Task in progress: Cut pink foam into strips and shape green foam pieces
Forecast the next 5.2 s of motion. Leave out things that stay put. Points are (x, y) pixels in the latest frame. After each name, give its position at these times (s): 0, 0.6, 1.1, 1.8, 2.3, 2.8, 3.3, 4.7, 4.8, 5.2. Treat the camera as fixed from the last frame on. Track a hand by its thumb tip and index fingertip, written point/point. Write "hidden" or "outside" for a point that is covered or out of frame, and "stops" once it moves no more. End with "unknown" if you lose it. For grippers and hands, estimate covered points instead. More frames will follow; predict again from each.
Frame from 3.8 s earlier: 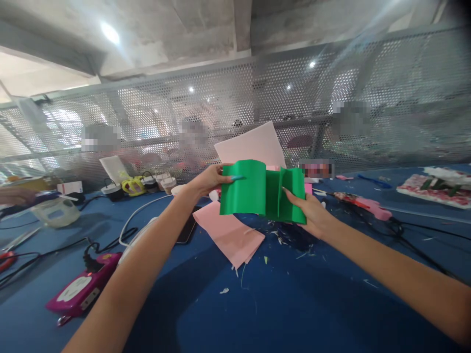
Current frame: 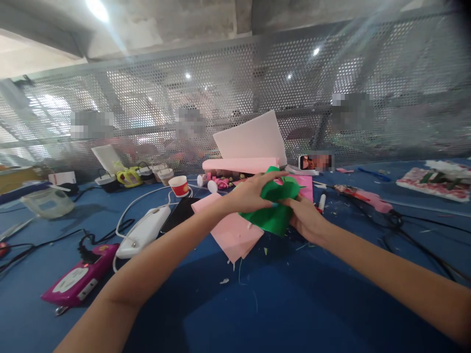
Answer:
green foam sheet: (274, 205) (259, 189) (262, 190) (261, 189) (263, 186) (272, 198) (272, 196) (270, 202) (271, 200) (273, 191)
left hand: (270, 202)/(288, 171) (246, 177)/(253, 149) (245, 179)/(254, 160) (243, 174)/(248, 173) (244, 179)/(251, 171) (271, 210)/(273, 164) (276, 203)/(280, 174) (254, 182)/(262, 169) (255, 179)/(260, 168) (253, 181)/(254, 168)
right hand: (275, 200)/(276, 192) (279, 191)/(277, 186) (278, 193)/(276, 187) (277, 192)/(276, 185) (280, 191)/(280, 184) (273, 202)/(275, 184) (276, 197)/(278, 188) (282, 202)/(282, 189) (283, 196)/(283, 186) (287, 184)/(286, 176)

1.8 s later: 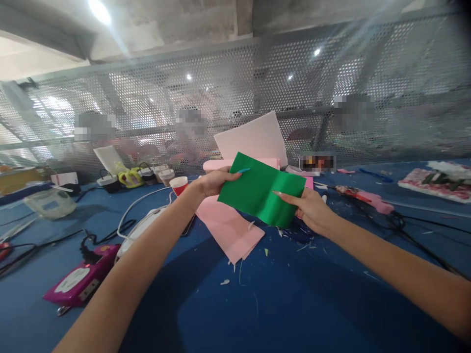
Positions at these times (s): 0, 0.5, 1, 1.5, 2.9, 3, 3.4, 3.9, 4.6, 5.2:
green foam sheet: (262, 189) (264, 187) (273, 199) (273, 197) (271, 203) (272, 201) (273, 192) (274, 201) (276, 198) (276, 196)
left hand: (244, 175)/(249, 173) (245, 180)/(251, 172) (272, 210)/(274, 165) (277, 204)/(280, 174) (255, 183)/(263, 170) (255, 180)/(261, 169) (253, 181)/(255, 168) (256, 192)/(262, 179) (257, 185)/(261, 176) (257, 181)/(257, 172)
right hand: (278, 193)/(277, 185) (281, 192)/(281, 185) (274, 203)/(275, 185) (276, 197)/(279, 189) (282, 203)/(282, 190) (283, 197)/(283, 187) (287, 185)/(287, 177) (290, 183)/(288, 184) (290, 183)/(288, 182) (291, 182)/(296, 187)

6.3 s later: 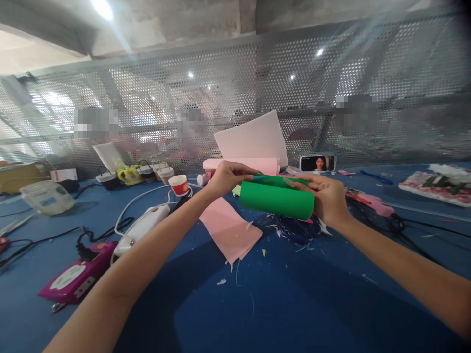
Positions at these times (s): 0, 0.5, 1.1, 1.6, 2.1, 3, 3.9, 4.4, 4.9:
green foam sheet: (277, 197) (274, 198) (269, 206) (272, 214) (268, 214) (253, 231) (254, 239) (252, 244) (251, 244)
left hand: (256, 179)/(258, 173) (253, 182)/(257, 175) (247, 188)/(261, 197) (262, 194)/(273, 192) (261, 208)/(266, 200) (232, 230)/(249, 224) (236, 225)/(251, 221) (241, 225)/(253, 210) (263, 220)/(261, 196)
right hand: (291, 185)/(289, 179) (290, 184)/(289, 184) (281, 200)/(289, 200) (283, 201)/(280, 203) (279, 197)/(275, 205) (278, 243)/(261, 231) (282, 259)/(260, 245) (275, 260)/(258, 246) (275, 260)/(258, 246)

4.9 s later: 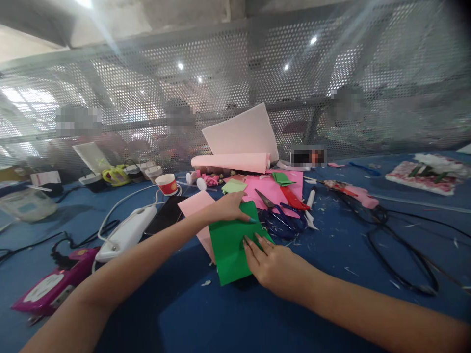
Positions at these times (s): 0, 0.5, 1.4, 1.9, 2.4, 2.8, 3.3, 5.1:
green foam sheet: (236, 244) (234, 240) (235, 248) (235, 247) (236, 245) (233, 247) (236, 240) (248, 217)
left hand: (249, 219)/(248, 194) (247, 216)/(254, 198) (256, 226)/(253, 204) (249, 230)/(253, 208) (235, 228)/(245, 204) (237, 232)/(243, 204) (239, 233)/(242, 200) (225, 198)/(225, 191)
right hand: (258, 260)/(243, 246) (259, 260)/(243, 245) (257, 260)/(243, 246) (258, 260)/(243, 247) (259, 259)/(242, 246) (258, 261)/(240, 247) (261, 258)/(241, 245) (252, 188)/(250, 191)

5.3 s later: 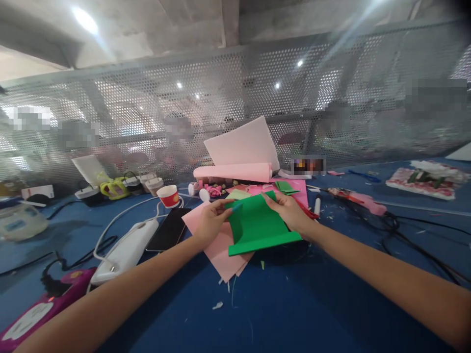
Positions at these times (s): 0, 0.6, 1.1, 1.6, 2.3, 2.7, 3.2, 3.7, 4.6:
left hand: (236, 209)/(235, 201) (235, 209)/(237, 203) (235, 211)/(237, 204) (236, 212)/(236, 203) (235, 212)/(237, 203) (235, 211)/(238, 204) (233, 200)/(237, 191) (231, 196)/(237, 187) (232, 197)/(238, 188)
right hand: (264, 197)/(261, 202) (267, 197)/(263, 194) (267, 197)/(266, 195) (267, 198)/(267, 197) (267, 199)/(266, 196) (267, 198)/(267, 198) (269, 197)/(273, 198) (273, 195)/(269, 192) (274, 194)/(267, 192)

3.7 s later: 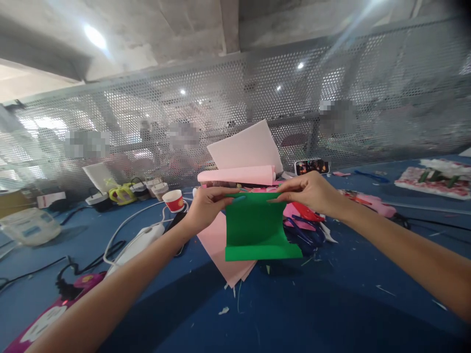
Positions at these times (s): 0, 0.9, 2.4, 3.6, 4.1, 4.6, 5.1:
green foam sheet: (258, 227) (258, 228) (244, 204) (248, 250) (247, 202) (230, 194) (249, 276)
left hand: (235, 200)/(240, 191) (235, 201)/(241, 192) (235, 213)/(227, 200) (235, 215)/(241, 211) (236, 196)/(234, 192) (246, 205)/(241, 226) (247, 261)/(230, 265)
right hand: (276, 198)/(271, 196) (277, 198)/(270, 196) (274, 198)/(270, 203) (265, 222)/(277, 221) (269, 197)/(274, 206) (253, 231)/(250, 227) (252, 208)/(247, 206)

